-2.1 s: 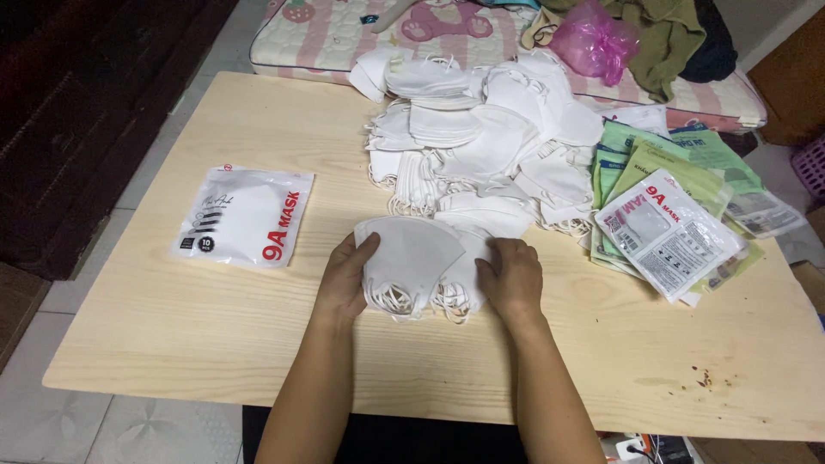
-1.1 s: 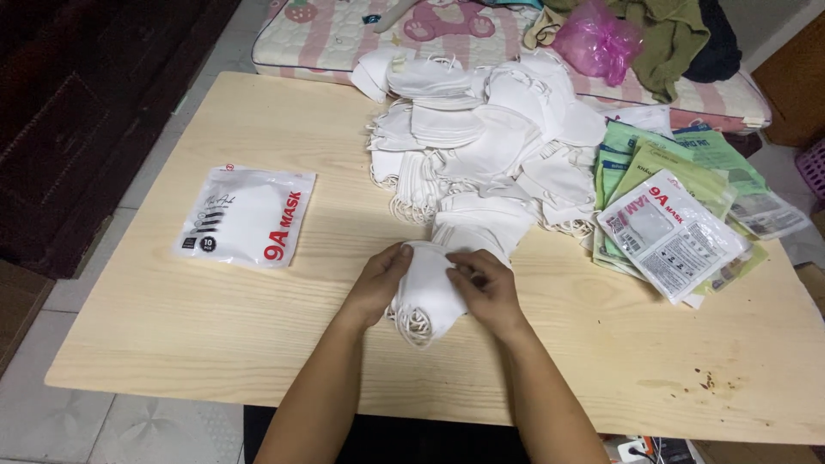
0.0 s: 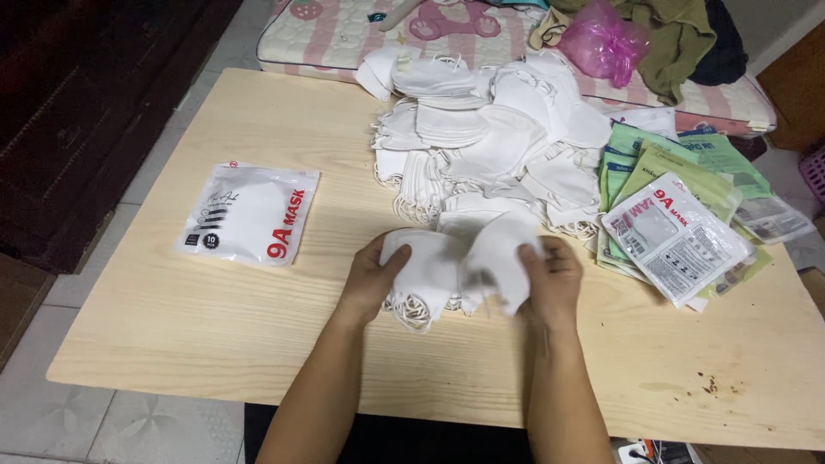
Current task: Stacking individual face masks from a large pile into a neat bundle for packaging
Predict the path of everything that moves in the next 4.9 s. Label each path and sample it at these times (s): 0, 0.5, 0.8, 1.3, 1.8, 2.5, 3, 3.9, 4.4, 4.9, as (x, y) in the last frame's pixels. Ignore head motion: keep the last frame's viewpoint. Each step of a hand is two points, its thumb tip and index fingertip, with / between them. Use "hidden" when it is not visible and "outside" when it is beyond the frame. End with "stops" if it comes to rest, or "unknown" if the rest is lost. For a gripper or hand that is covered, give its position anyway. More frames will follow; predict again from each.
thick stack of white face masks: (419, 275) (429, 292) (418, 274) (398, 257) (417, 284) (431, 293) (435, 299) (407, 270) (419, 291) (432, 293)
white face mask: (500, 260) (437, 287) hidden hidden hidden hidden hidden hidden hidden hidden
white face mask: hidden hidden (475, 267) (469, 259) (483, 279) (444, 285) (446, 296) hidden hidden hidden
white face mask: hidden hidden hidden hidden hidden hidden hidden (482, 254) (460, 283) (440, 286)
left hand: (412, 248)/(409, 232) (435, 272)/(427, 236) (403, 252)/(395, 220) (378, 240)/(375, 224) (415, 250)/(421, 245) (414, 253)/(427, 252) (421, 252)/(435, 262) (384, 239)/(386, 235) (406, 253)/(410, 254) (421, 253)/(428, 255)
right hand: (527, 246)/(539, 244) (446, 273)/(455, 258) (484, 254)/(496, 239) (494, 251)/(504, 245) (502, 258)/(515, 239) (473, 262)/(479, 256) (464, 271)/(467, 262) (507, 251)/(520, 246) (482, 264)/(489, 250) (460, 267)/(466, 256)

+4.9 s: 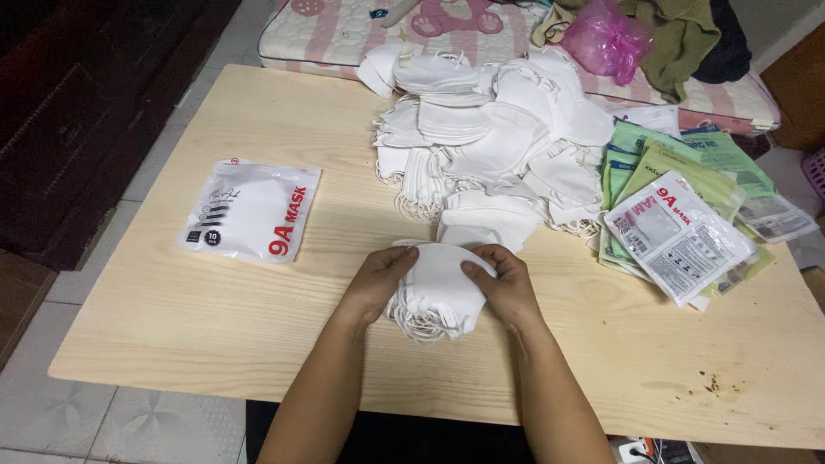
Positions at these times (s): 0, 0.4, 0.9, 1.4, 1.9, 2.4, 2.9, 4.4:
thick stack of white face masks: (434, 290) (427, 288) (427, 280) (407, 266) (426, 291) (429, 292) (427, 290) (422, 295)
white face mask: (442, 284) (491, 269) (435, 273) hidden hidden hidden hidden hidden
white face mask: hidden hidden hidden (482, 252) (454, 286) (439, 286) hidden hidden
white face mask: hidden hidden hidden hidden hidden hidden (474, 241) (467, 272)
left hand: (424, 250)/(431, 252) (418, 248)/(426, 250) (411, 252)/(410, 247) (380, 236)/(382, 228) (415, 256)/(416, 245) (423, 262)/(428, 253) (416, 257)/(421, 249) (405, 260)/(413, 243)
right hand: (462, 265)/(469, 253) (509, 249)/(513, 246) (483, 249)/(486, 248) (516, 243)/(520, 242) (481, 264)/(486, 255) (466, 260)/(466, 257) (509, 238)/(514, 237) (497, 255)/(499, 249)

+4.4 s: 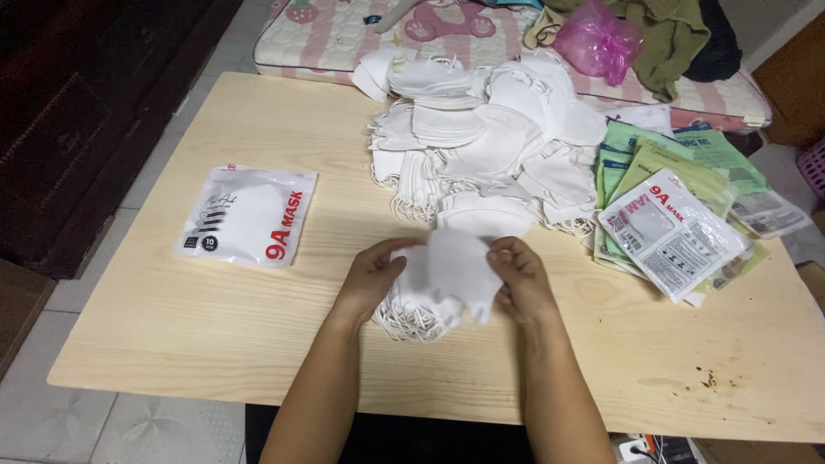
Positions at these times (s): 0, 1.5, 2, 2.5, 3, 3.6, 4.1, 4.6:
thick stack of white face masks: (418, 294) (424, 284) (444, 296) (440, 300) (438, 302) (442, 302) (428, 303) (437, 307)
white face mask: hidden (611, 253) (611, 253) (611, 253) (611, 253) (612, 275) (584, 267) (488, 308)
left hand: (400, 260)/(408, 243) (389, 255)/(396, 246) (421, 269)/(426, 258) (421, 266)/(425, 257) (419, 268)/(422, 260) (421, 269)/(428, 259) (406, 264)/(412, 254) (412, 266)/(423, 256)
right hand: (490, 253)/(493, 248) (441, 270)/(447, 255) (492, 251)/(499, 241) (487, 257)/(509, 212) (495, 245)/(508, 217) (547, 248)/(554, 236) (571, 247)/(577, 245) (473, 274)/(479, 260)

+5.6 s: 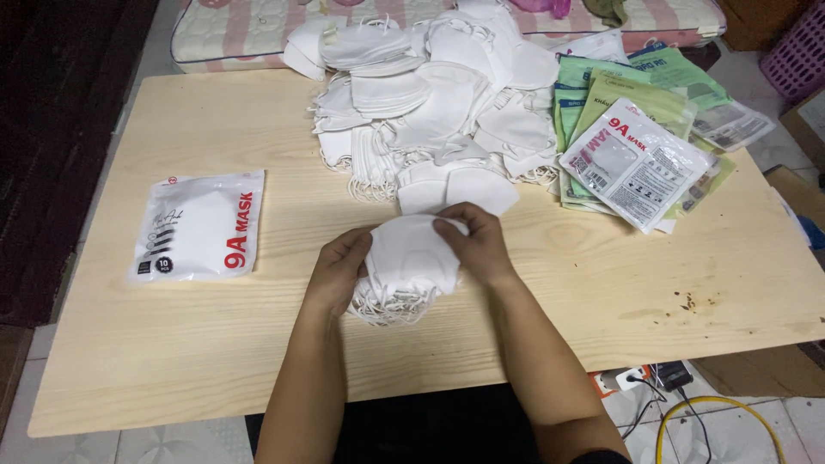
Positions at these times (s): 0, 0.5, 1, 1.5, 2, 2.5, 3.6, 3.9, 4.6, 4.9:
thick stack of white face masks: (404, 268) (404, 269) (405, 270) (404, 272) (397, 267) (398, 267) (368, 300) (430, 219) (434, 197) (434, 197)
small bundle of white face masks: hidden hidden hidden hidden hidden hidden (291, 231) (344, 242) (405, 265) (399, 264)
white face mask: (482, 189) (482, 189) (483, 195) (412, 262) hidden hidden hidden hidden hidden hidden
white face mask: hidden hidden hidden (434, 198) (439, 196) (418, 244) hidden hidden hidden hidden
left hand: (371, 235)/(381, 225) (383, 243)/(386, 228) (382, 252)/(384, 233) (382, 243)/(381, 238) (375, 239)/(377, 227) (373, 234)/(375, 222) (270, 234)/(282, 223) (303, 226)/(306, 223) (380, 239)/(390, 229) (378, 237)/(390, 230)
right hand: (436, 226)/(441, 214) (478, 198)/(510, 162) (521, 184)/(526, 183) (444, 214)/(444, 209) (475, 192)/(478, 186) (446, 219)/(448, 213) (372, 299)/(372, 249) (447, 225)/(455, 186) (468, 202)/(470, 190) (470, 210)/(482, 187)

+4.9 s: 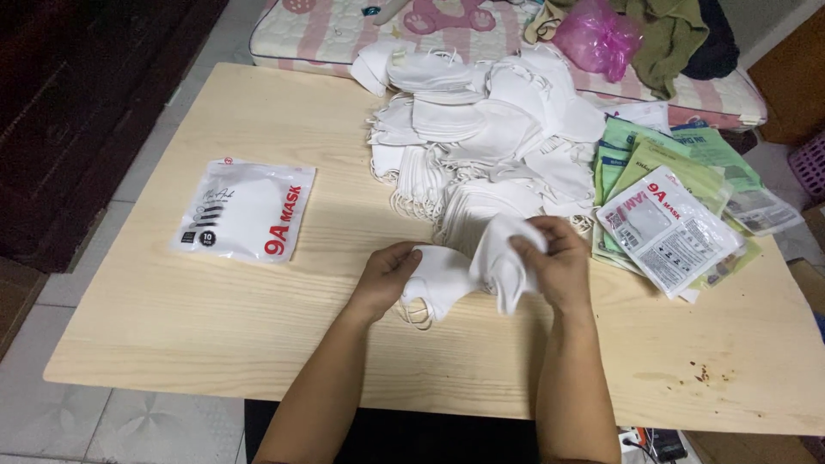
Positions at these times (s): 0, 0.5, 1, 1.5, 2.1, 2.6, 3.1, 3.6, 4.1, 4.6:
small bundle of white face masks: (434, 280) (432, 289) (440, 286) (438, 286) (434, 292) (435, 294) (439, 291) (427, 291) (434, 295) (442, 296)
white face mask: (505, 258) (443, 286) hidden hidden hidden hidden hidden hidden hidden hidden
white face mask: hidden hidden (501, 237) (507, 253) (454, 290) (444, 288) hidden hidden hidden hidden
white face mask: hidden hidden hidden hidden hidden hidden (491, 256) (488, 278) (450, 293) hidden
left hand: (420, 251)/(431, 246) (426, 252)/(438, 246) (422, 257)/(429, 247) (418, 255)/(426, 248) (424, 257)/(432, 250) (426, 258)/(435, 250) (424, 256)/(433, 251) (422, 256)/(431, 250) (429, 265)/(437, 253) (427, 264)/(434, 251)
right hand: (512, 242)/(528, 223) (440, 270)/(451, 255) (492, 245)/(517, 210) (531, 233)/(534, 228) (468, 263)/(472, 255) (459, 258)/(461, 253) (495, 253)/(503, 239) (506, 246)/(510, 239) (443, 268)/(447, 262) (493, 255)/(498, 232)

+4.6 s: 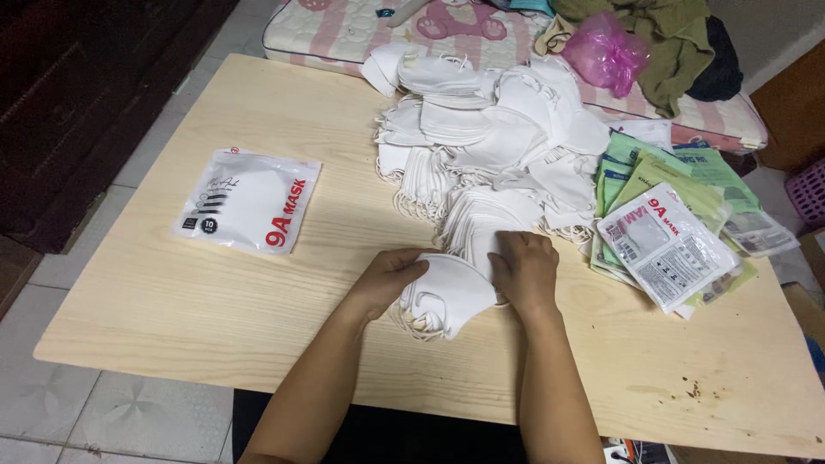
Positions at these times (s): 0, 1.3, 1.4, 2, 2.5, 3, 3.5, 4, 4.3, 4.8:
small bundle of white face masks: (443, 295) (438, 296) (439, 296) (445, 296) (443, 294) (426, 294) (436, 296) stops
white face mask: (494, 249) (456, 296) (457, 296) hidden hidden hidden hidden hidden hidden hidden
white face mask: hidden hidden hidden (491, 245) (495, 254) (472, 289) (449, 290) hidden hidden hidden
right hand: (495, 258)/(501, 236) (450, 267)/(450, 269) (448, 267)/(448, 269) (497, 249)/(504, 230) (508, 248)/(518, 237) (479, 268)/(482, 258) (455, 274)/(457, 271) (499, 243)/(509, 234) (498, 254)/(519, 229) (510, 249)/(514, 242)

